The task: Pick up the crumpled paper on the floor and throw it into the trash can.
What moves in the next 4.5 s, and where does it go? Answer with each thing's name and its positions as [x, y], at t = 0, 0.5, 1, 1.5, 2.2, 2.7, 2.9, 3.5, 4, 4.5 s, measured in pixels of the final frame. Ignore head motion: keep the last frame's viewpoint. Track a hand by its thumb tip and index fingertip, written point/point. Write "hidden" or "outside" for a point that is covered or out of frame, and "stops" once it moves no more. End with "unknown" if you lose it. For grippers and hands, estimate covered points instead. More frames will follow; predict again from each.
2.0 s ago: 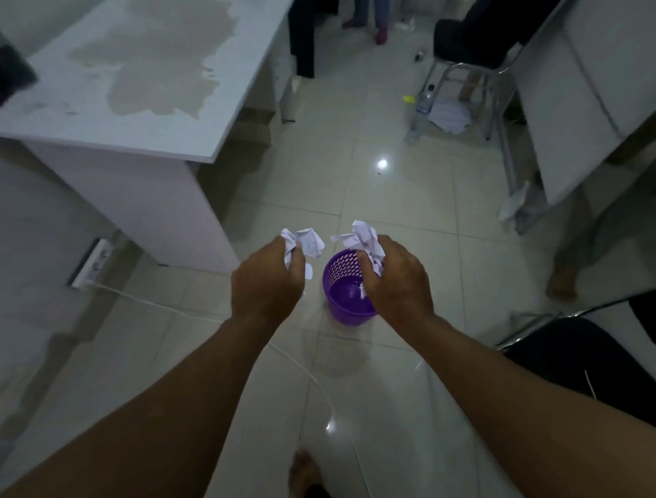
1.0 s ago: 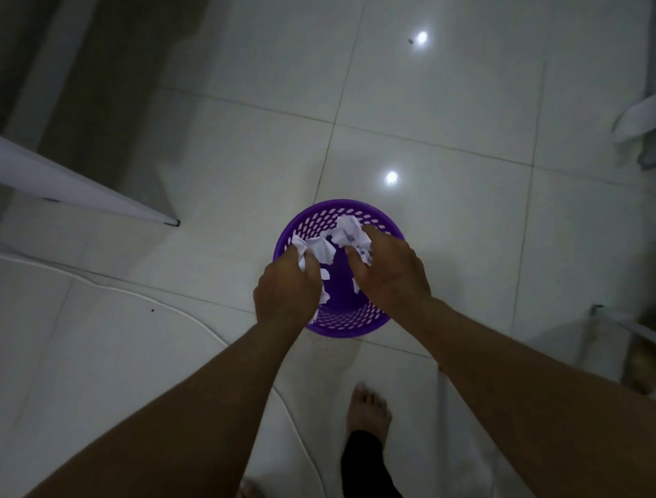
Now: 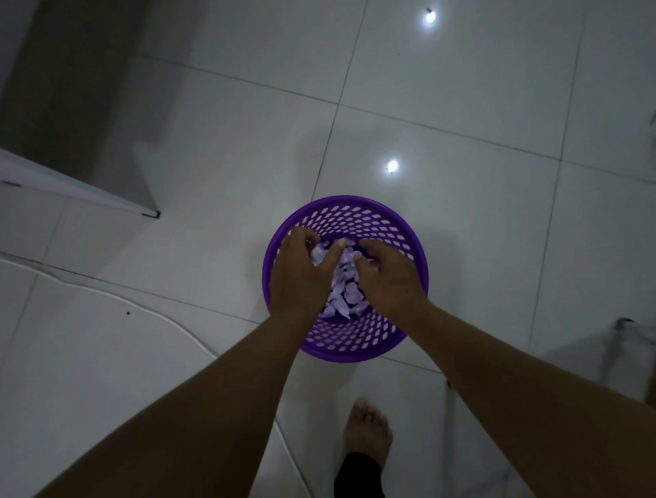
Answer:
left hand: [339, 242]/[321, 244] [311, 239]/[303, 235] unknown
right hand: [360, 252]/[358, 241] [337, 258]/[345, 240] outside unknown

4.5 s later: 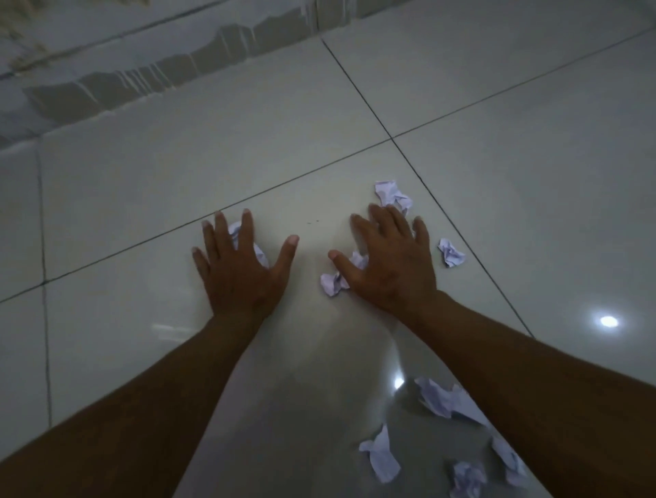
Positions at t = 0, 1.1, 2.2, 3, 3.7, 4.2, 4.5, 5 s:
handful of white paper scraps: [246, 244] [393, 308] [408, 395] [423, 388] [391, 381] [389, 363] [395, 374] [399, 357]
handful of white paper scraps: [351, 269] [416, 301] [454, 367] [454, 377] [427, 360] [420, 356] [425, 362] [453, 351]
left hand: [290, 239]/[243, 212] [410, 300]/[405, 262] [422, 430]/[419, 347] [435, 368]/[436, 327] [395, 386]/[397, 341] [383, 357]/[408, 325] [403, 371]/[396, 336] [416, 343]/[390, 346]
right hand: [337, 254]/[357, 220] [432, 290]/[426, 266] [439, 417]/[473, 357] [428, 436]/[475, 345] [409, 403]/[425, 344] [422, 366]/[421, 343] [422, 368]/[436, 363] [462, 354]/[474, 382]

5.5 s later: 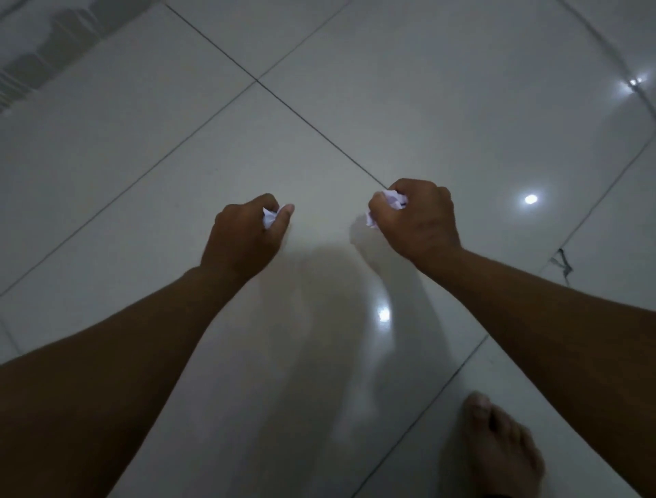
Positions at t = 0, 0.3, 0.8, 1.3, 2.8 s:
handful of white paper scraps: [270, 218] [207, 150] hidden hidden hidden
handful of white paper scraps: [388, 203] [459, 157] hidden hidden hidden
left hand: [289, 206]/[263, 234] [239, 126]/[208, 170] unknown
right hand: [379, 201]/[382, 223] [441, 146]/[441, 189] unknown

